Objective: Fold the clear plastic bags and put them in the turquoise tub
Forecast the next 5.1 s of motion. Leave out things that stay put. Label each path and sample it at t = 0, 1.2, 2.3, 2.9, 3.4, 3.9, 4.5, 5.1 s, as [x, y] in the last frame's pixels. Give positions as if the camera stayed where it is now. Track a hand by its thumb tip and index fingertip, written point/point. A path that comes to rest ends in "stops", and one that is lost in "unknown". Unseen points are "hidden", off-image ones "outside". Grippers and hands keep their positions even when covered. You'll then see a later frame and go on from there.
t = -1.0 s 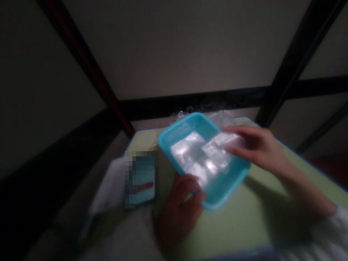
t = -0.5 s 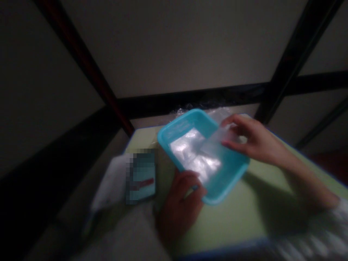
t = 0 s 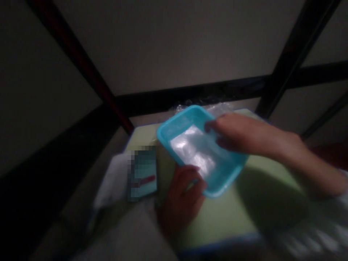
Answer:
turquoise plastic tub: [202, 150] [201, 150] [201, 149] [200, 149] [199, 149] [199, 149] [175, 127] [139, 121]
small folded clear plastic bag: [215, 147] [199, 155] [199, 153] [200, 152] [197, 152] [196, 152] [182, 135] [146, 123]
left hand: [201, 186]/[208, 189] [201, 186]/[207, 189] [200, 186]/[207, 188] [202, 185]/[207, 186] [203, 185]/[207, 186] [203, 185]/[206, 185] [183, 164]/[185, 163] [155, 131]/[152, 130]
right hand: [220, 138]/[207, 132] [203, 156]/[204, 155] [209, 146]/[204, 153] [212, 144]/[205, 149] [213, 153]/[204, 155] [215, 150]/[208, 156] [242, 122]/[239, 121] [226, 148]/[224, 151]

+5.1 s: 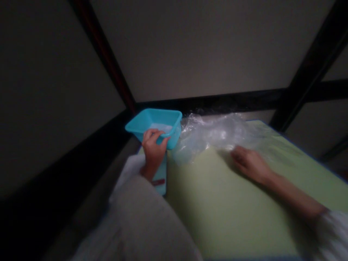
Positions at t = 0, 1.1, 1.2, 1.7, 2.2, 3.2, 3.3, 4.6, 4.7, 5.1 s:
large clear plastic bag: [191, 147] [191, 147] [191, 147] [191, 147] [197, 147] [229, 171] [233, 179] [232, 184] [232, 188] [234, 197]
left hand: [168, 137]/[165, 136] [173, 146]/[170, 134] [181, 153]/[178, 141] [180, 158]/[183, 162] [180, 142]/[178, 147] [200, 161]/[199, 157] [196, 157]/[197, 155] [192, 159]/[192, 161] [192, 159]/[192, 161] [194, 179]/[198, 165]
right hand: [237, 160]/[234, 162] [232, 162]/[232, 166] [232, 163]/[232, 166] [231, 164]/[232, 168] [229, 165]/[230, 167] [235, 151]/[238, 160] [235, 150]/[238, 159] [234, 156]/[237, 143] [233, 162]/[232, 145] [237, 168]/[230, 155]

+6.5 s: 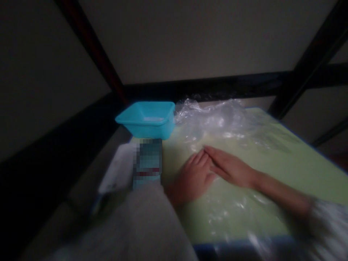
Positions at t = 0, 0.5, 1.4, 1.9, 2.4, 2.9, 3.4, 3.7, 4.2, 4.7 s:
large clear plastic bag: [224, 190] [224, 189] [223, 188] [223, 187] [224, 186] [229, 191] [220, 190] [215, 187] [212, 185] [212, 186]
left hand: [215, 175]/[213, 157] [214, 177]/[210, 156] [253, 253]/[255, 213] outside/[261, 223] outside/[263, 224] [210, 174]/[214, 164] [203, 164]/[204, 154] [215, 191]/[221, 182] unknown
right hand: [211, 169]/[204, 149] [215, 167]/[210, 146] [214, 182]/[197, 166] [209, 177]/[197, 157] [210, 164]/[201, 147] [229, 164]/[228, 174] [223, 175]/[218, 177] [218, 174]/[212, 169] [217, 175]/[212, 169] [219, 172]/[211, 168]

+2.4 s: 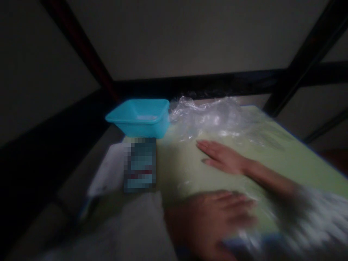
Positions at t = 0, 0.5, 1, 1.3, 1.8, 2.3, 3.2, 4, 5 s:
large clear plastic bag: [220, 186] [224, 190] [215, 189] [210, 186] [208, 184] [207, 185] [211, 184] [215, 190] [215, 190]
left hand: outside/[257, 222] [205, 174]/[209, 163] [198, 164]/[200, 153] [210, 191]/[216, 182] unknown
right hand: [206, 163]/[197, 146] [224, 163]/[224, 173] [218, 174]/[213, 176] [213, 173]/[208, 168] [212, 174]/[207, 169] [214, 171]/[207, 167] [218, 145]/[215, 147] [212, 181]/[200, 154] [224, 167]/[215, 143]

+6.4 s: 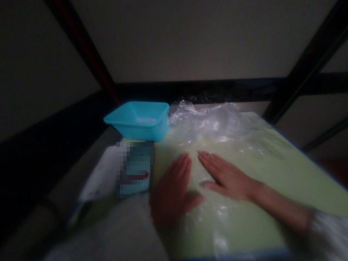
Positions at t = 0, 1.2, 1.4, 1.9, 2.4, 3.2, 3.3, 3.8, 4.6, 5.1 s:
large clear plastic bag: [209, 196] [208, 195] [208, 195] [207, 194] [203, 192] [203, 193] [203, 193] [203, 191] [205, 191] [205, 189]
left hand: [204, 199]/[193, 163] [200, 218]/[189, 168] [199, 217]/[188, 169] [211, 244]/[207, 180] outside/[236, 255] outside/[236, 251] outside/[236, 252] outside/[234, 254] outside/[233, 254] outside/[237, 260]
right hand: [203, 189]/[198, 158] [207, 197]/[199, 161] [219, 188]/[211, 157] [226, 185]/[218, 154] unknown

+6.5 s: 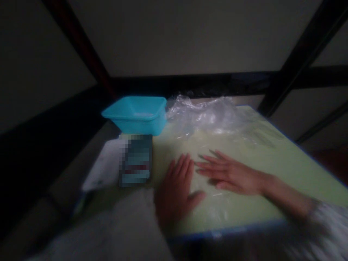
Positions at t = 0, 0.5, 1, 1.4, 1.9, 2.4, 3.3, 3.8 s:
left hand: [204, 195]/[194, 164] [202, 196]/[194, 163] [199, 161]/[188, 137] [200, 161]/[192, 140] [197, 161]/[192, 141] [198, 161]/[192, 141] [198, 160]/[194, 140] [198, 161]/[198, 140]
right hand: [215, 189]/[198, 172] [234, 156]/[223, 148] [196, 163]/[189, 145] [205, 168]/[197, 144] [223, 152]/[224, 136] [206, 167]/[200, 145] [213, 149]/[210, 142] [205, 148]/[200, 147]

